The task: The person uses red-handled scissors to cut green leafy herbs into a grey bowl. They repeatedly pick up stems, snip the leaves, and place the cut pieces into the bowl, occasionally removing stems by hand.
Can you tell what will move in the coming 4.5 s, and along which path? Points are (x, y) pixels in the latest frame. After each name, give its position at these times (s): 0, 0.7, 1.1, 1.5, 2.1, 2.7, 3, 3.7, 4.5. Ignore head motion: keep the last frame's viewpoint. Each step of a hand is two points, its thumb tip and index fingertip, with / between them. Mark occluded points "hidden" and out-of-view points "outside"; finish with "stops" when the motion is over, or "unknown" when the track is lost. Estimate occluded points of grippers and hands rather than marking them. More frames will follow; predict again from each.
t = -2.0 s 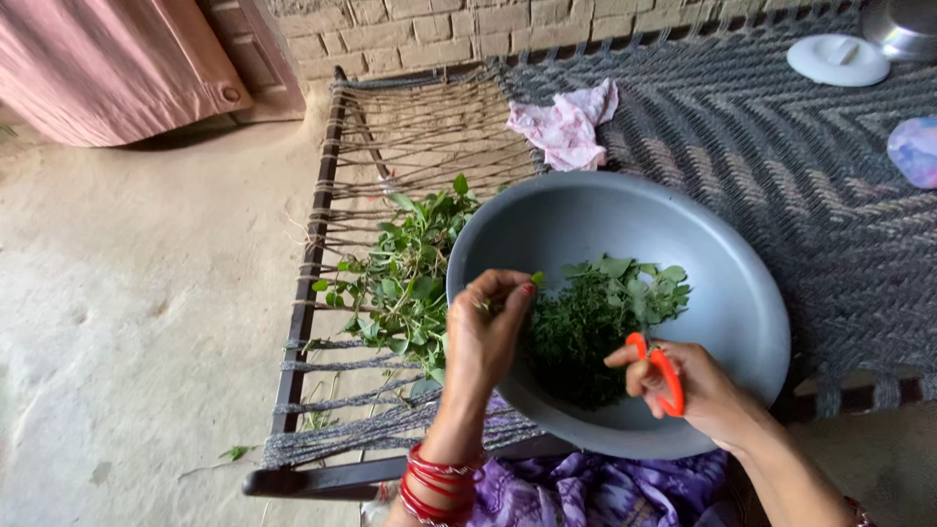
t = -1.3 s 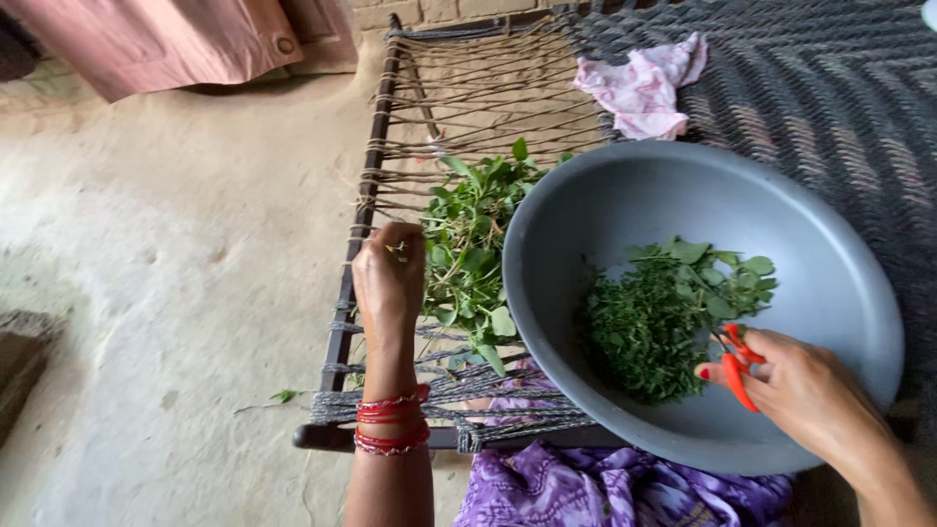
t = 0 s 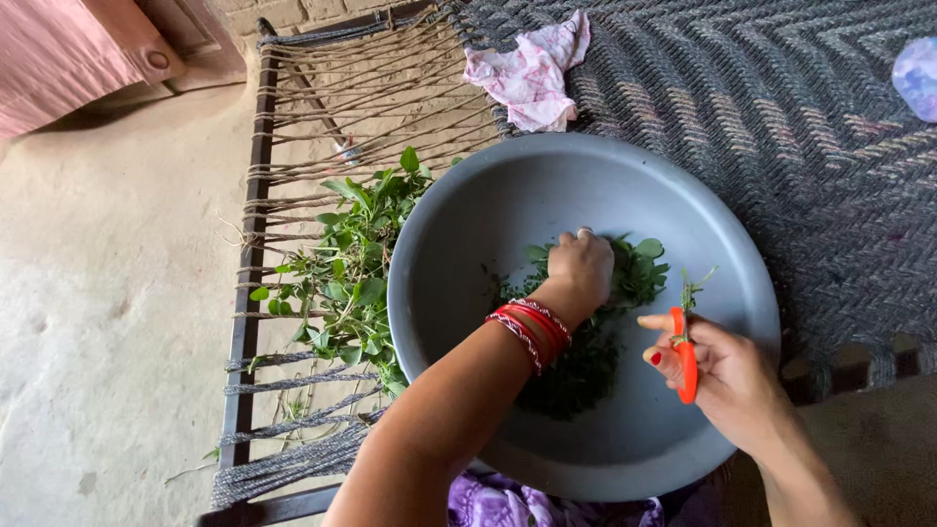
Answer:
red-handled scissors: (684, 340) (690, 335) (680, 301) (639, 320) (636, 320) (589, 350) (628, 349) (617, 350) (587, 380)
bunch of leafy herb sprigs: (618, 263) (603, 237) (599, 289) (594, 318) (579, 337) (561, 326) (556, 325) (561, 342) (549, 340)
left hand: (603, 287)/(594, 252) (598, 250)/(586, 241) (586, 305)/(591, 301) (587, 313)/(597, 296) (581, 292)/(600, 302) (557, 290)/(575, 294) (549, 296)/(565, 297) (561, 304)/(580, 300) (550, 301)/(568, 289)
right hand: (656, 359)/(647, 323) (655, 355)/(645, 327) (645, 324)/(646, 277) (605, 340)/(609, 313) (603, 308)/(612, 288) (601, 359)/(568, 322) (582, 354)/(584, 320) (581, 355)/(583, 320) (578, 372)/(561, 346)

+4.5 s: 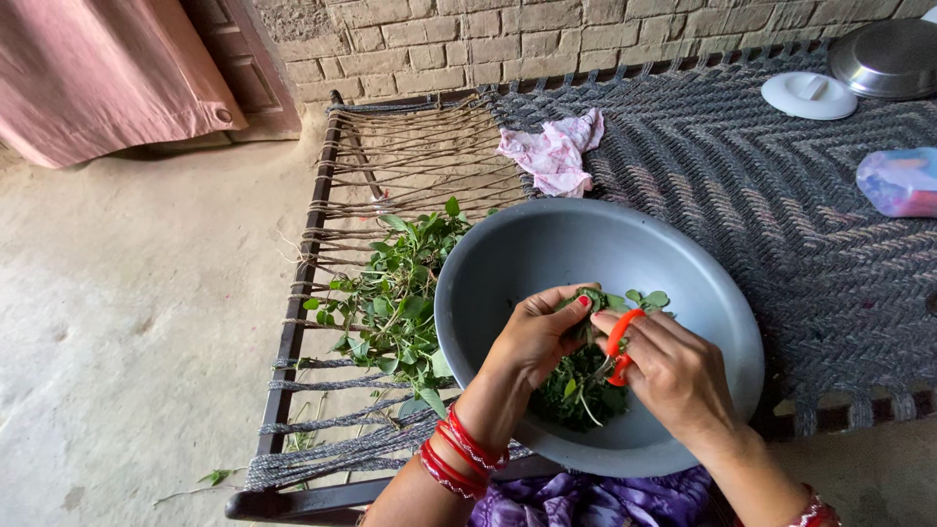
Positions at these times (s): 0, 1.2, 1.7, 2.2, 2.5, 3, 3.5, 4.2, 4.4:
red-handled scissors: (619, 348) (638, 328) (641, 330) (620, 359) (617, 360) (625, 361) (617, 363) stops
bunch of leafy herb sprigs: (590, 315) (604, 328) (577, 310) (574, 314) (579, 318) (576, 321) (582, 327) (570, 322) (571, 321)
left hand: (583, 299)/(597, 291) (603, 313)/(618, 313) (569, 301)/(582, 294) (561, 303)/(577, 297) (571, 309)/(585, 304) (566, 310)/(578, 307) (574, 322)/(582, 318) (558, 311)/(571, 306) (560, 311)/(572, 308)
right hand: (611, 346)/(601, 318) (627, 330)/(623, 309) (629, 352)/(627, 323) (593, 387)/(613, 308) (589, 385)/(613, 328) (614, 363)/(633, 367) (587, 387)/(617, 332) (587, 385)/(625, 363) (579, 385)/(621, 352)

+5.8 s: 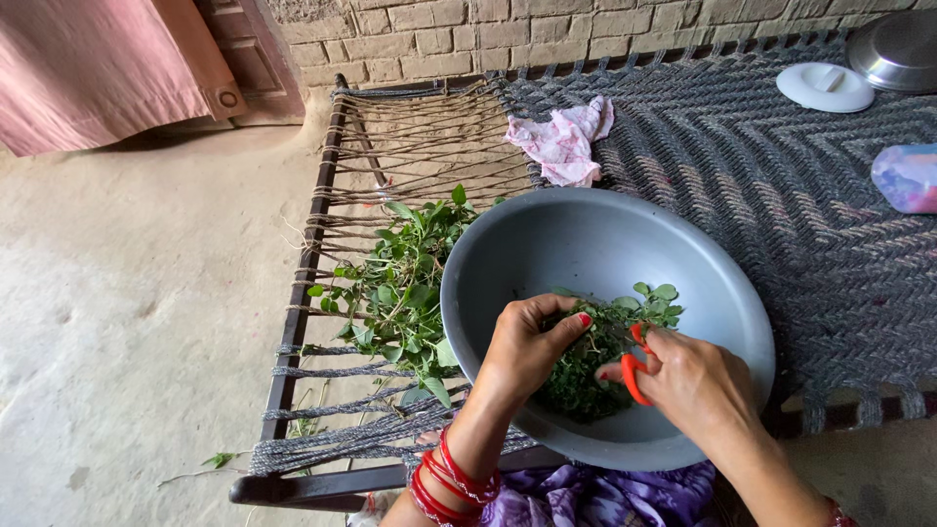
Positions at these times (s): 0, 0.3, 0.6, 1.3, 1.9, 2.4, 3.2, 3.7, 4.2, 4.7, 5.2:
red-handled scissors: (630, 359) (634, 361) (621, 367) (627, 360) (626, 360) (645, 331) (634, 333) (627, 349) (616, 366) stops
bunch of leafy herb sprigs: (594, 325) (585, 317) (579, 316) (582, 318) (585, 321) (590, 325) (597, 329) (569, 314) (580, 322) (578, 321) (586, 329)
left hand: (586, 320)/(590, 315) (576, 308)/(586, 302) (567, 305)/(580, 299) (573, 308)/(584, 306) (578, 313)/(583, 310) (578, 312)/(585, 312) (587, 318)/(593, 316) (557, 303)/(563, 301) (566, 311)/(574, 308) (568, 310)/(573, 311) (579, 322)/(582, 322)
right hand: (609, 366)/(639, 345) (611, 371)/(618, 359) (585, 388)/(631, 370) (615, 369)/(613, 369) (600, 368)/(631, 367) (608, 344)/(608, 302) (602, 334)/(608, 310) (601, 374)/(637, 357) (591, 396)/(610, 323) (610, 376)/(649, 369) (594, 388)/(632, 358)

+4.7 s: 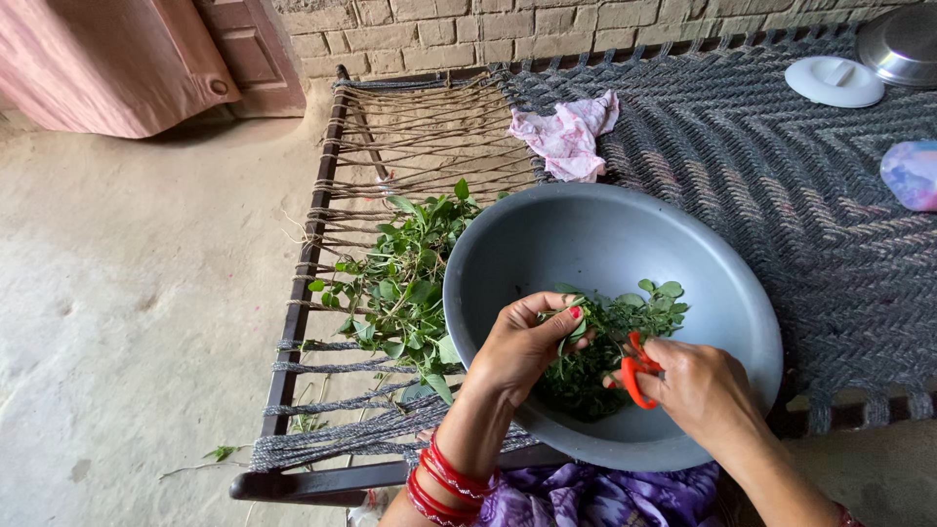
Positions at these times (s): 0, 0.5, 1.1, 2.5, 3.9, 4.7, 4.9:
left hand: (574, 308)/(579, 309) (585, 321)/(588, 321) (569, 307)/(576, 306) (588, 326)/(594, 319) (585, 313)/(594, 305) (583, 313)/(591, 312) (587, 320)/(592, 317)
right hand: (615, 375)/(655, 368) (599, 387)/(638, 357) (600, 383)/(638, 364) (599, 381)/(650, 361) (593, 375)/(645, 371) (606, 374)/(644, 364) (608, 369)/(650, 364)

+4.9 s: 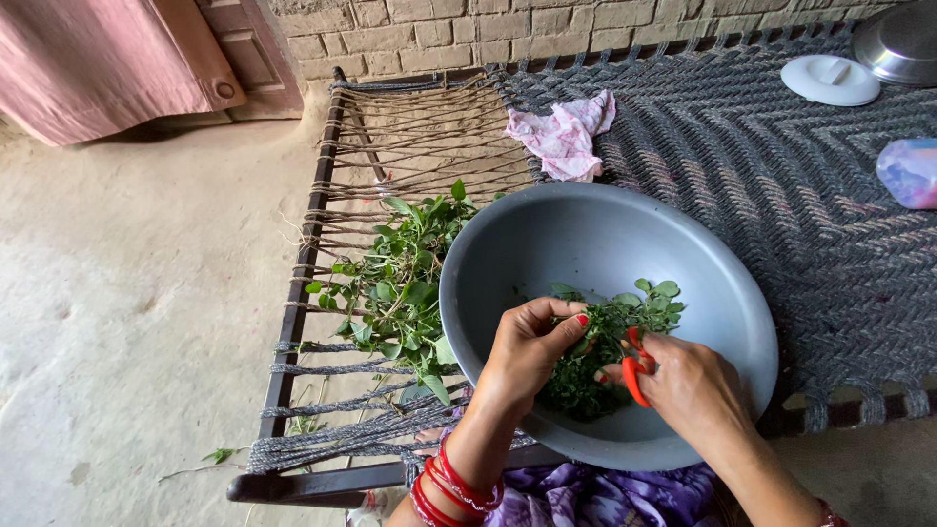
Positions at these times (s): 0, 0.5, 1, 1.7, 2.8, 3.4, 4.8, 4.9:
bunch of leafy herb sprigs: (591, 325) (592, 328) (587, 323) (588, 322) (588, 325) (588, 325) (578, 312) (578, 311)
left hand: (584, 319)/(589, 316) (584, 324)/(591, 319) (574, 315)/(583, 313) (579, 313)/(586, 312) (577, 318)/(584, 317) (571, 319)/(578, 315) (561, 314)/(570, 305) (562, 313)/(571, 306)
right hand: (606, 368)/(647, 363) (598, 380)/(638, 349) (604, 378)/(609, 361) (592, 377)/(631, 361) (607, 376)/(641, 373) (609, 372)/(613, 350) (599, 379)/(630, 360) (590, 388)/(626, 354)

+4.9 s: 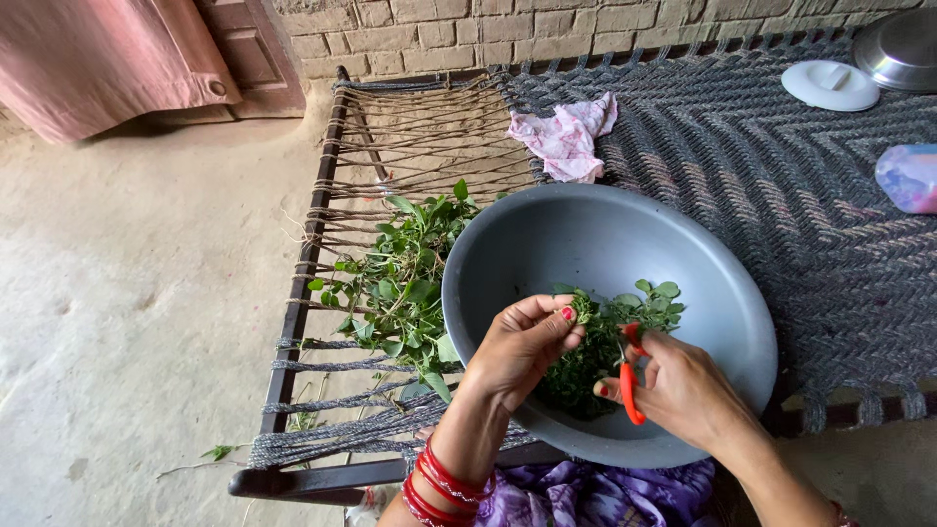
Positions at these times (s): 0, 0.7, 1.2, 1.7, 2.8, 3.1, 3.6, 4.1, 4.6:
right hand: (592, 387)/(628, 353) (619, 373)/(622, 363) (616, 381)/(627, 345) (600, 390)/(624, 333) (601, 382)/(627, 364) (614, 376)/(618, 369) (586, 397)/(618, 363) (600, 390)/(629, 370) (603, 385)/(632, 365)

